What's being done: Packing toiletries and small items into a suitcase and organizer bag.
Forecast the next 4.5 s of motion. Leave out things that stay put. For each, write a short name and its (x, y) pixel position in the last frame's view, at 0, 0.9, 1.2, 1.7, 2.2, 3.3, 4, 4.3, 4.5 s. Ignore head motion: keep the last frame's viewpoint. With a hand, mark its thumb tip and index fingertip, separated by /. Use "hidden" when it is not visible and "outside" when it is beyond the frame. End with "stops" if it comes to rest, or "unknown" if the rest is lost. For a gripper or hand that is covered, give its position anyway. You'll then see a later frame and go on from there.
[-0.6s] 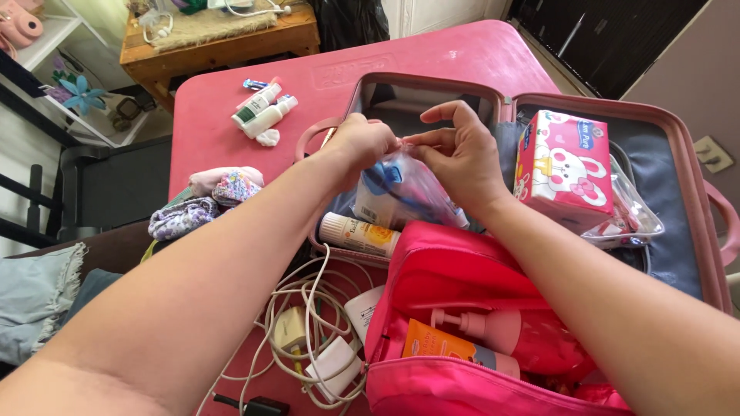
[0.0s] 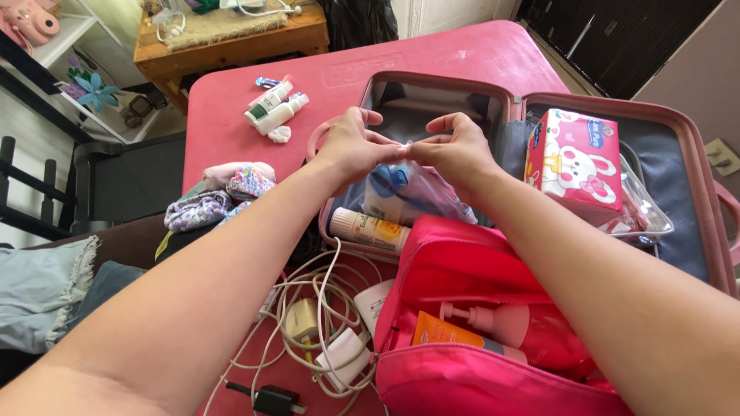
clear zip bag of toiletries: (413, 194) (404, 197) (405, 200) (407, 199) (420, 182) (462, 87) (438, 107) stops
white cylindrical bottle with yellow label: (370, 230) (370, 230) (370, 230) (370, 230) (370, 230) (370, 230) (370, 230) (376, 223) (397, 170)
left hand: (401, 149)/(378, 120) (391, 150)/(367, 122) (395, 159)/(380, 117) (407, 139)/(409, 94) (405, 196)/(399, 144) (437, 142)/(429, 88) (389, 225)/(408, 203) (367, 241)/(380, 216) (388, 205)/(385, 189)
right hand: (410, 149)/(428, 126) (405, 152)/(414, 132) (406, 155)/(417, 137) (397, 149)/(400, 143) (412, 166)/(424, 135) (494, 120)/(502, 98) (447, 211)/(440, 194) (476, 203)/(476, 175) (496, 184)/(496, 153)

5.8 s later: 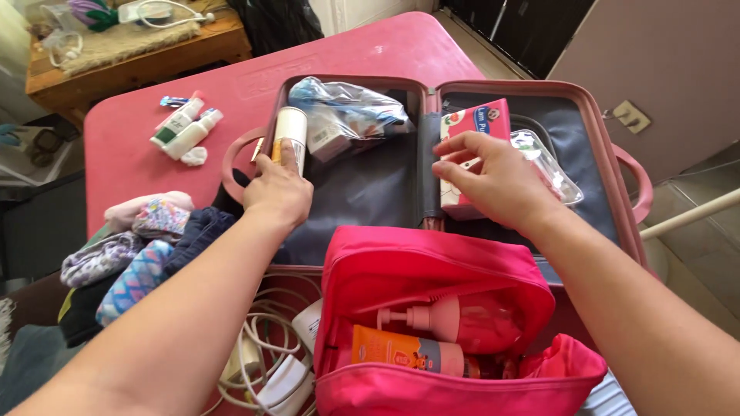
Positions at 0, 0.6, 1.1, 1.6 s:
white cylindrical bottle with yellow label: (288, 150) (362, 97) (298, 90) (237, 113)
pink bunny tissue pack: (474, 144) (433, 122) (363, 128) (306, 150)
small clear toiletry pouch: (543, 168) (543, 168) (503, 173) (492, 147)
left hand: (303, 180)/(275, 138) (350, 121)/(388, 130) (304, 106)/(335, 112) (250, 132)/(288, 138)
right hand: (439, 172)/(441, 155) (433, 129)/(423, 126) (529, 164)/(578, 172) (510, 164)/(510, 153)

